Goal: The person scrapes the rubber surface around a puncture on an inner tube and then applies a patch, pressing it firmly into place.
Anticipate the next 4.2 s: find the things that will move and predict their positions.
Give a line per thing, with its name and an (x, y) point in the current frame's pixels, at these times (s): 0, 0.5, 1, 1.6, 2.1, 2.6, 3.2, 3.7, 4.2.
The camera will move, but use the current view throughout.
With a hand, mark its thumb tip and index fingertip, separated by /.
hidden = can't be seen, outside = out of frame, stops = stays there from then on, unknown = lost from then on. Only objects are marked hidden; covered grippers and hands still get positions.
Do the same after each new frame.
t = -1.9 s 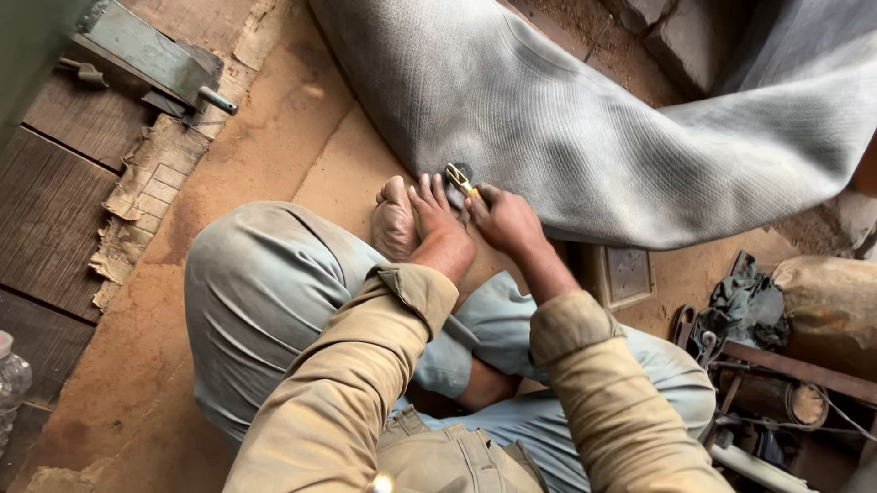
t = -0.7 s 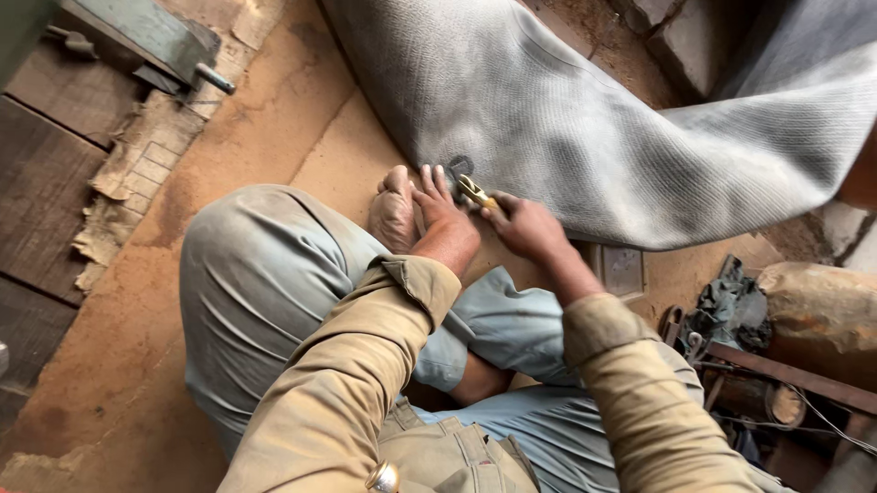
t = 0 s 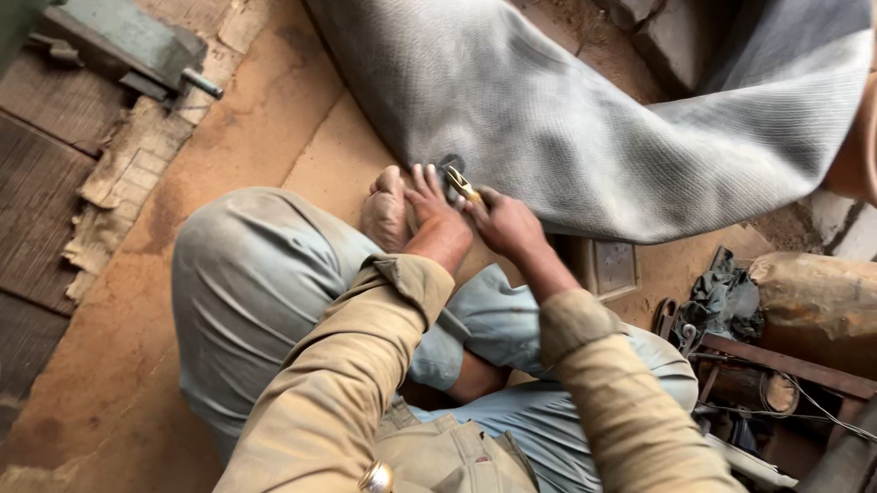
yellow-handled patch roller: (467, 190) (468, 179) (471, 200) (477, 198) (474, 172) (479, 197) (480, 191) stops
left hand: (453, 235)/(460, 194) (459, 232)/(466, 196) (461, 226)/(462, 196) (468, 218)/(467, 192) (463, 234)/(468, 194) (464, 230)/(468, 195) (464, 230)/(467, 193) (463, 227)/(468, 196) (462, 235)/(464, 197)

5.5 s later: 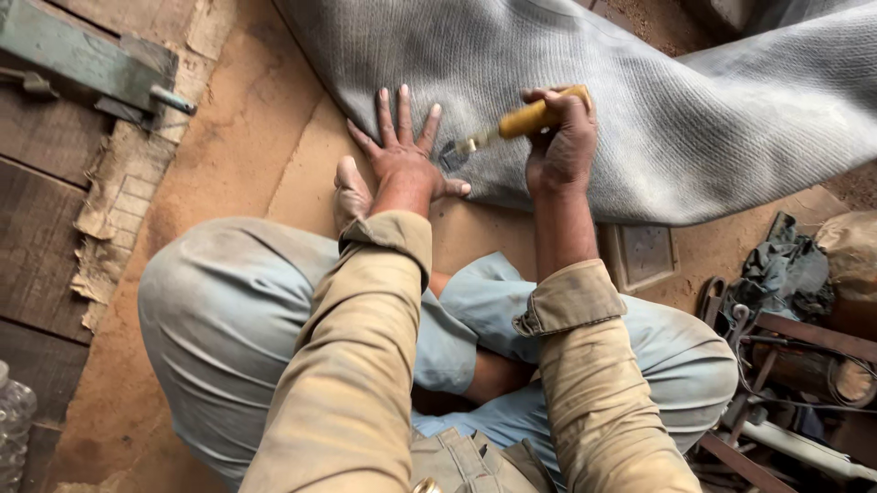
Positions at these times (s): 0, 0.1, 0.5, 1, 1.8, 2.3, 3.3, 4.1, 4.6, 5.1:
yellow-handled patch roller: (518, 123) (519, 127) (498, 129) (487, 138) (492, 146) (494, 140) (507, 128) (504, 131) (505, 131) (511, 121)
left hand: (469, 193)/(436, 104) (470, 193)/(437, 104) (471, 197)/(439, 106) (475, 202)/(437, 107) (445, 183)/(472, 125) (445, 189)/(470, 123) (443, 189)/(471, 117) (445, 187)/(472, 112) (444, 190)/(470, 115) (451, 163)/(471, 116)
right hand: (551, 95)/(556, 88) (549, 86)/(549, 88) (516, 59)/(521, 72) (512, 62)/(513, 67) (538, 80)/(535, 95) (547, 76)/(542, 94) (546, 90)/(538, 106) (542, 92)/(538, 100) (539, 92)/(532, 101) (543, 77)/(539, 84)

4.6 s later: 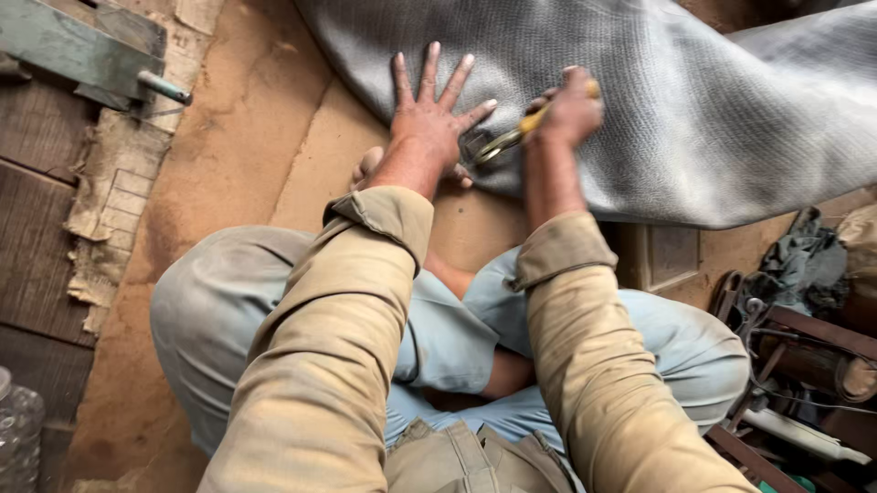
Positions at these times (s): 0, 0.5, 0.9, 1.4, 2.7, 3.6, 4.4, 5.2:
yellow-handled patch roller: (530, 122) (538, 112) (521, 123) (508, 105) (499, 102) (488, 102) (503, 93) (558, 115)
left hand: (464, 190)/(494, 109) (472, 162)/(495, 109) (474, 154)/(493, 105) (471, 174)/(494, 94) (473, 185)/(485, 89) (475, 185)/(477, 97) (476, 174)/(488, 92) (478, 191)/(487, 89)
right hand: (571, 80)/(562, 89) (576, 65)/(571, 71) (559, 46)/(556, 57) (530, 11)/(543, 23) (517, 22)/(525, 26) (511, 24)/(519, 27) (511, 15)/(518, 22) (579, 55)/(577, 63)

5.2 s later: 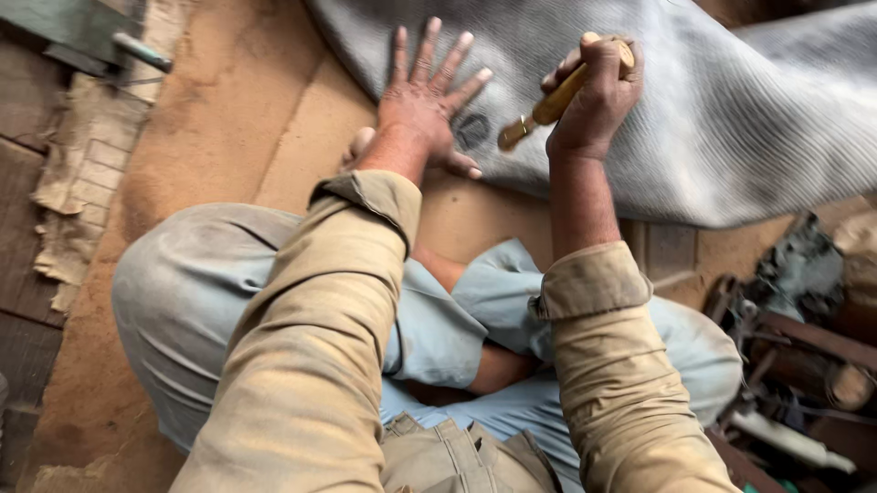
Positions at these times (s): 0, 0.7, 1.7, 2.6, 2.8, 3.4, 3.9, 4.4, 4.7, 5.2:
yellow-handled patch roller: (558, 103) (506, 199) (500, 191) (492, 169) (495, 168) (497, 177) (487, 156) stops
left hand: (470, 181)/(485, 72) (466, 183)/(465, 94) (441, 256)/(471, 172) (453, 257)/(477, 169) (451, 255)/(476, 168) (450, 256)/(475, 165) (457, 253)/(476, 160) (451, 248)/(471, 162) (457, 249)/(471, 157) (462, 248)/(479, 156)
right hand: (583, 39)/(581, 47) (502, 225)/(525, 210) (498, 206)/(509, 177) (493, 189)/(502, 158) (499, 187)/(506, 161) (497, 187)/(506, 160) (492, 182)/(501, 156) (492, 179)/(500, 155) (493, 171)/(500, 149) (491, 171)/(499, 150)

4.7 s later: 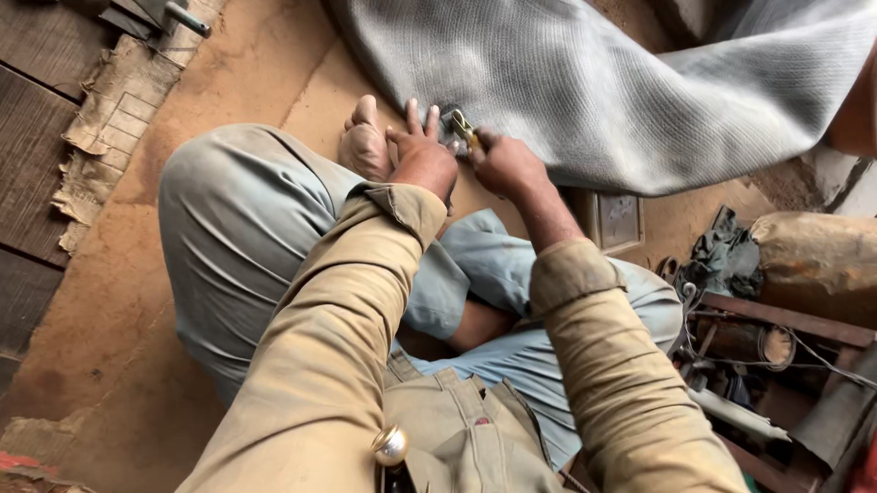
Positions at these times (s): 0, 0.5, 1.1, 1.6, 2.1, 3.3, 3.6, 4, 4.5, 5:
yellow-handled patch roller: (471, 137) (471, 135) (466, 129) (468, 137) (465, 130) (474, 152) (473, 143) (461, 155) (472, 134) (570, 160)
left hand: (443, 221)/(452, 146) (447, 219)/(459, 143) (448, 213)/(461, 144) (439, 214)/(453, 146) (449, 194)/(459, 149) (447, 195)/(461, 151) (454, 207)/(460, 149) (464, 195)/(459, 150) (466, 188)/(463, 141) (458, 224)/(464, 153)
right hand: (473, 144)/(477, 131) (472, 144)/(477, 132) (474, 144)/(479, 131) (468, 148)/(475, 137) (465, 145)/(470, 125) (478, 160)/(476, 152) (470, 150)/(467, 150) (469, 174)/(472, 175) (467, 142)/(465, 153) (565, 163)/(557, 181)

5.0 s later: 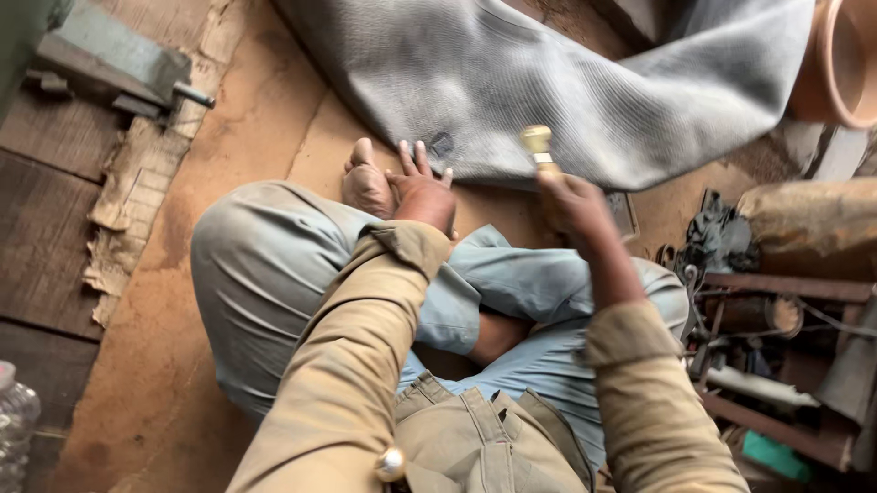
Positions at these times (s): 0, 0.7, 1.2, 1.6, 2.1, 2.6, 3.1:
grey rubber inner tube: (551, 96) (535, 107) (587, 108) (590, 86) (569, 49) (563, 61) (575, 97)
yellow-handled patch roller: (545, 164) (568, 232) (596, 231) (637, 220) hidden hidden hidden
small metal box with lid: (618, 215) (618, 215) (618, 215) (618, 215) (617, 210) (577, 210) (586, 233)
left hand: (453, 239)/(449, 172) (427, 145)/(422, 160) (483, 104)/(489, 93) (494, 77)/(506, 69) outside outside (495, 114)/(491, 101)
right hand: (541, 168)/(537, 185) (573, 250)/(571, 235) (596, 249)/(607, 236) (631, 229)/(644, 221) (644, 214)/(661, 203) (586, 236)/(600, 215) (569, 214)/(585, 183)

